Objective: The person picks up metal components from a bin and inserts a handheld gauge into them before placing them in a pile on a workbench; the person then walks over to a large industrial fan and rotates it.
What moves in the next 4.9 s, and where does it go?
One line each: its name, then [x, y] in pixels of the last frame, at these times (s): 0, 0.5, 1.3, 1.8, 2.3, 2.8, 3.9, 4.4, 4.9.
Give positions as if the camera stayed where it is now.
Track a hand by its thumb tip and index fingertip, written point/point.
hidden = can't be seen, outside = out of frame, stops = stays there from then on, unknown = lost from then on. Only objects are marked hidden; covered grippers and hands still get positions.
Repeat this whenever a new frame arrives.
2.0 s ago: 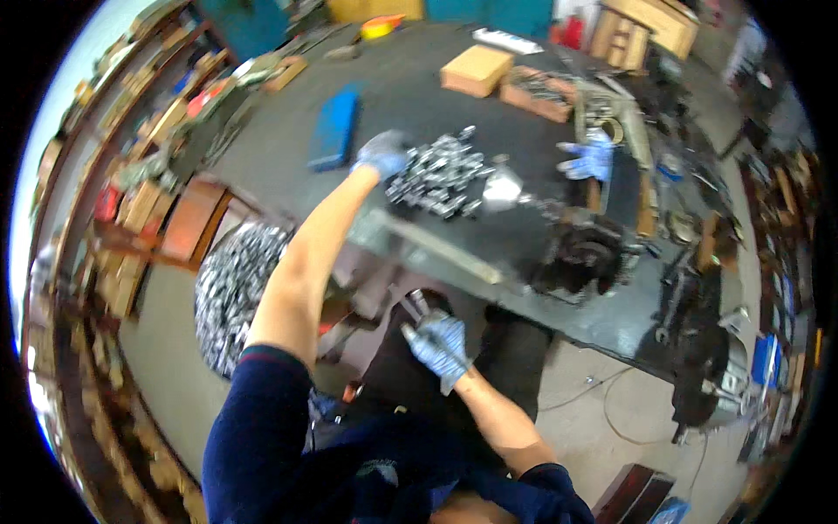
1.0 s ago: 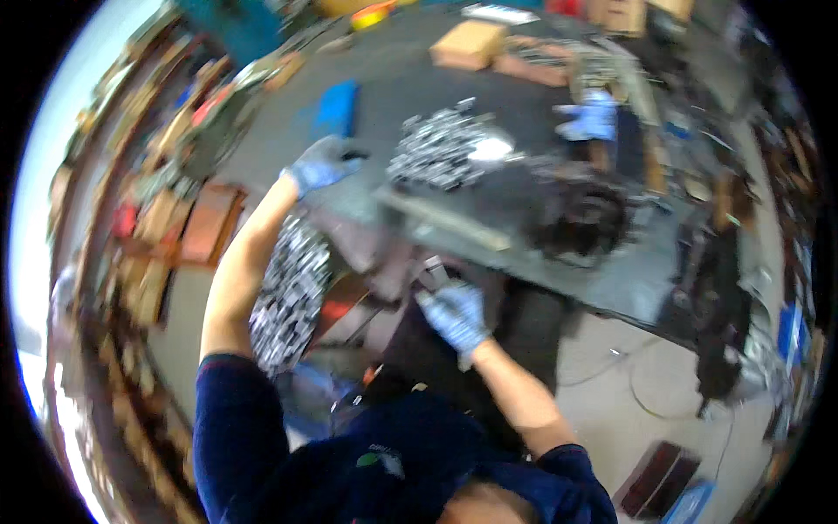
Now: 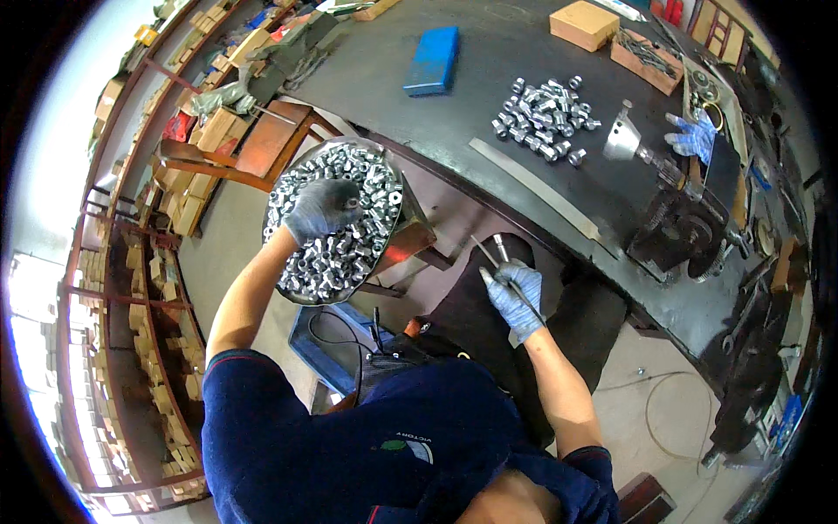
short cylindrical metal plug gauge: [503, 252] [482, 262] [496, 258] [490, 254] [523, 249] [509, 248] [508, 249] [480, 261] [471, 263]
long thin round metal file: [509, 280] [501, 300] [509, 289] [507, 289] [526, 277] [514, 279] [513, 281] [497, 293] [486, 297]
small shiny metal fitting: [352, 204] [459, 245] [445, 225] [455, 240] [503, 134] [528, 83] hidden hidden hidden
small shiny metal fitting: hidden hidden hidden hidden hidden hidden hidden [445, 232] [458, 252]
left hand: [359, 212]/[355, 201] [451, 229]/[463, 243] [446, 235]/[452, 221] [456, 248]/[461, 237] [509, 147]/[507, 130] [530, 91]/[528, 78] [349, 188]/[345, 181] [446, 242]/[447, 232] [458, 257]/[465, 246]
right hand: [482, 276]/[494, 282] [464, 295]/[490, 301] [477, 291]/[495, 298] [469, 285]/[484, 290] [497, 271]/[511, 281] [484, 271]/[503, 284] [492, 274]/[499, 281] [463, 292]/[483, 297] [459, 295]/[479, 297]

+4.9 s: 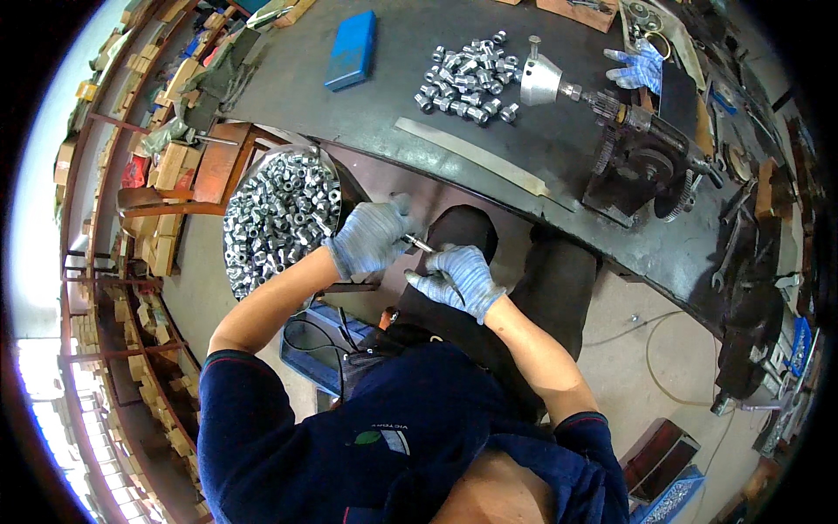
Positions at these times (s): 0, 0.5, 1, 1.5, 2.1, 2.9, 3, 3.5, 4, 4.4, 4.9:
short cylindrical metal plug gauge: [422, 245] [430, 245] [444, 234] [445, 240] [453, 224] [463, 224] [463, 224] [439, 236] [428, 242] [429, 244] [443, 233]
long thin round metal file: [444, 276] [451, 274] [461, 265] [461, 263] [465, 254] [471, 252] [473, 252] [460, 268] [456, 277] [453, 279] [467, 263]
small shiny metal fitting: [405, 237] [410, 230] [391, 213] [411, 196] [458, 49] hidden hidden hidden hidden hidden hidden
small shiny metal fitting: hidden hidden hidden hidden hidden hidden hidden [358, 220] [399, 226] [410, 231] [394, 205]
left hand: [406, 242]/[411, 229] [416, 233]/[417, 229] [393, 217]/[395, 207] [412, 208]/[413, 197] [455, 57]/[448, 39] [311, 215]/[301, 210] [309, 215]/[300, 213] [342, 205]/[356, 203] [398, 217]/[402, 229] [415, 225]/[415, 223] [405, 219]/[405, 207]
right hand: [415, 280]/[436, 278] [420, 274]/[442, 275] [429, 272]/[447, 273] [426, 266]/[444, 262] [435, 252]/[456, 258] [446, 252]/[458, 257] [447, 251]/[458, 257] [430, 266]/[446, 271] [419, 278]/[446, 280] [421, 277]/[443, 279] [431, 269]/[453, 274]

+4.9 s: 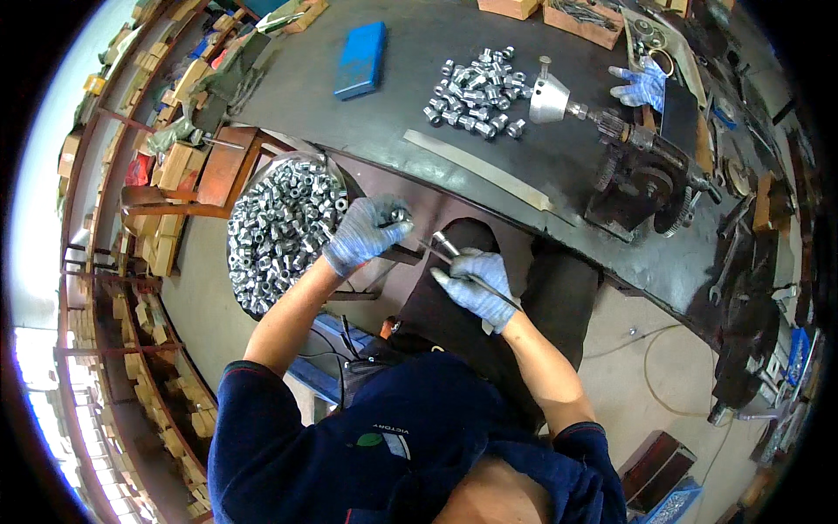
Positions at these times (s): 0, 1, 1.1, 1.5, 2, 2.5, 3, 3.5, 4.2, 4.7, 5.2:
short cylindrical metal plug gauge: [446, 245] [509, 305] [520, 319] [539, 338] [557, 338] [652, 419] [706, 522] outside hidden hidden hidden
long thin round metal file: [470, 275] [509, 344] [517, 355] [529, 372] [557, 375] [634, 455] outside outside hidden hidden hidden
small shiny metal fitting: [399, 216] [495, 158] [519, 143] hidden hidden hidden hidden hidden hidden hidden hidden
left hand: [410, 230]/[410, 218] [500, 168]/[501, 154] [518, 152]/[522, 140] [515, 139]/[523, 129] [435, 290]/[438, 283] [527, 354]/[528, 342] [630, 428]/[623, 416] [682, 487]/[679, 475] [726, 474]/[724, 465] unknown
right hand: [435, 280]/[455, 285] [478, 327]/[500, 340] [487, 342]/[504, 354] [508, 358]/[516, 370] [534, 362]/[542, 375] [628, 447]/[624, 465] outside outside unknown

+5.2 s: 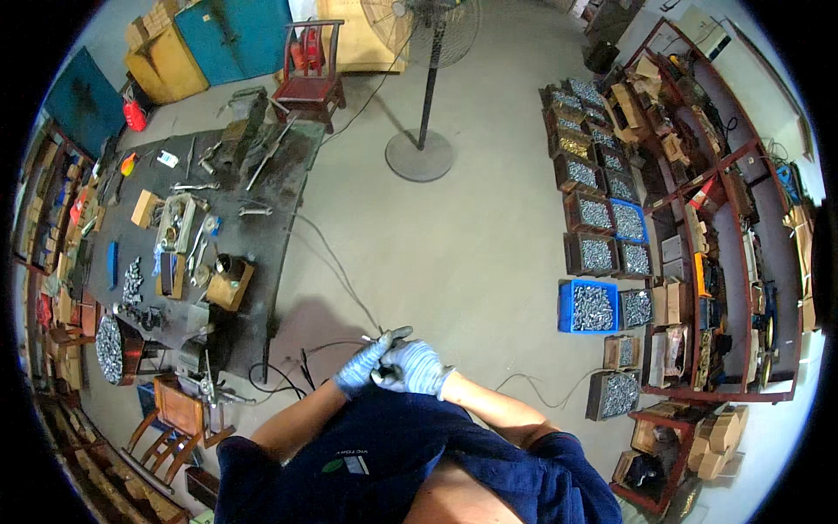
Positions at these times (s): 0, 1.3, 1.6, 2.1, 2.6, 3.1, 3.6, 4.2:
short cylindrical metal plug gauge: [385, 371] [429, 192] [430, 184] [453, 187] [490, 158] [490, 153] [501, 157] [522, 200]
long thin round metal file: [388, 354] [445, 201] [444, 187] [471, 181] [501, 153] [504, 150] [513, 154] [531, 187]
large industrial pedestal fan: [433, 59] [433, 59] [433, 59] [397, 40] [393, 36] [418, 29] [428, 24] [350, 40]
left hand: [387, 334]/[409, 332] [425, 180]/[440, 185] [419, 173]/[432, 173] [443, 180]/[448, 177] [479, 152]/[479, 156] [480, 148]/[481, 150] [491, 152]/[490, 153] [513, 197]/[506, 188]
right hand: [379, 376]/[391, 367] [505, 96]/[503, 93] [459, 52]/[459, 46] [417, 54]/[413, 51] [411, 53]/[401, 58] [420, 54]/[412, 56] [427, 52]/[420, 51] [477, 113]/[475, 114]

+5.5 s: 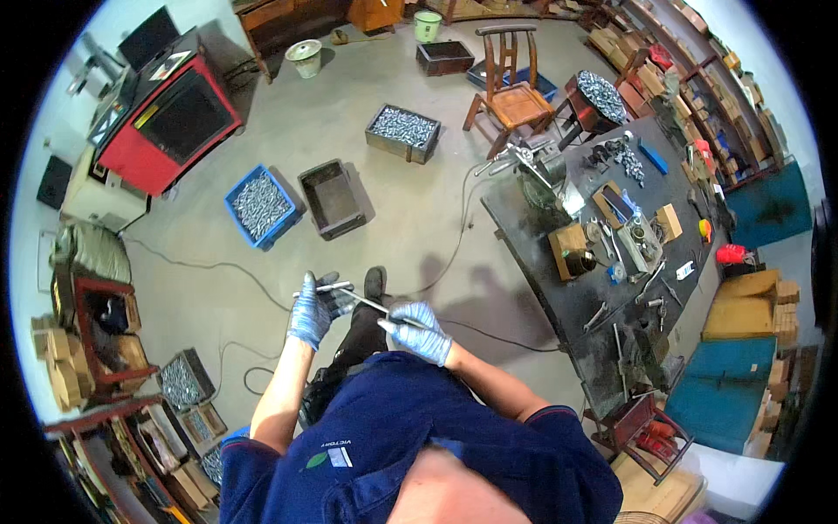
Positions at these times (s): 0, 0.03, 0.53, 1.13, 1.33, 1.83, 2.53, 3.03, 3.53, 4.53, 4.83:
short cylindrical metal plug gauge: [331, 287] [330, 273] [401, 138] [476, 104] [496, 97] [536, 84] [571, 113] [578, 112] [583, 112] [511, 132] [473, 145]
long thin round metal file: [386, 310] [389, 293] [459, 121] [480, 74] [494, 79] [529, 95] [569, 116] [571, 115] [574, 113] [466, 108] [464, 125]
left hand: [306, 272]/[338, 275] [306, 259]/[337, 263] [400, 119]/[411, 142] [471, 81]/[478, 91] [491, 75]/[497, 86] [540, 81]/[538, 88] [578, 112]/[574, 117] [567, 106]/[564, 106] [570, 110]/[567, 113] [476, 142]/[459, 135] [482, 153]/[463, 158]
right hand: [379, 326]/[390, 329] [380, 308]/[390, 313] [444, 134]/[449, 131] [463, 78]/[470, 79] [483, 66]/[486, 72] [539, 76]/[537, 86] [566, 111]/[568, 112] [582, 112]/[579, 114] [583, 108]/[579, 110] [485, 98]/[474, 110] [478, 105]/[480, 122]

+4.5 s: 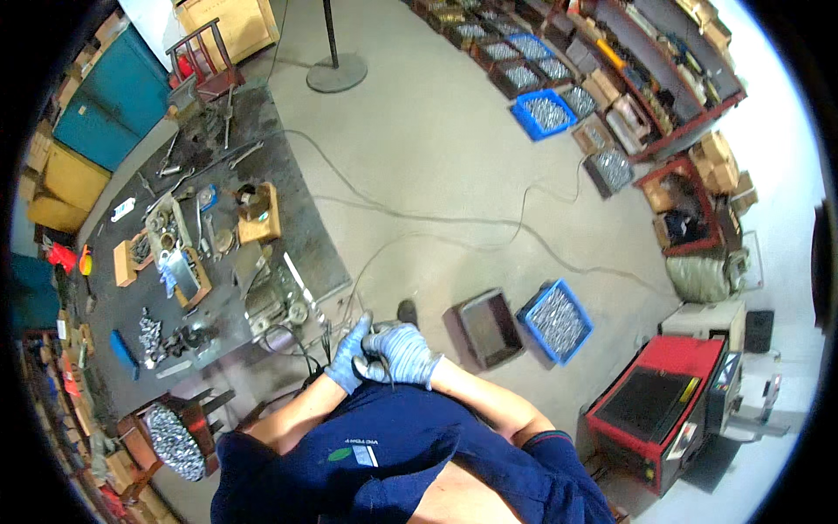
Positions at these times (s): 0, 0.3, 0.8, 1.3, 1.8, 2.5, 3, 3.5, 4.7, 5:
short cylindrical metal plug gauge: [317, 333] [378, 298] [385, 274] [416, 134] [366, 67] [393, 34] [393, 28] [390, 22] [422, 24] [446, 48]
long thin round metal file: [381, 360] [388, 326] [365, 272] [407, 134] [354, 69] [392, 33] [390, 27] [387, 22] [422, 25] [451, 50]
large industrial pedestal fan: [329, 20] [329, 20] [329, 20] [329, 20] [329, 20] outside outside stops
left hand: [366, 318]/[389, 327] [361, 300]/[385, 295] [355, 263]/[371, 254] [391, 126]/[403, 126] [342, 68]/[351, 65] [379, 32]/[378, 39] [380, 26]/[379, 31] [377, 20]/[378, 25] [419, 25]/[415, 28] [449, 52]/[438, 52]
right hand: [359, 366]/[372, 352] [375, 343]/[372, 321] [451, 188]/[445, 183] [438, 76]/[437, 79] [400, 20]/[402, 23] outside outside outside [345, 12]/[342, 14] [422, 20]/[409, 27]

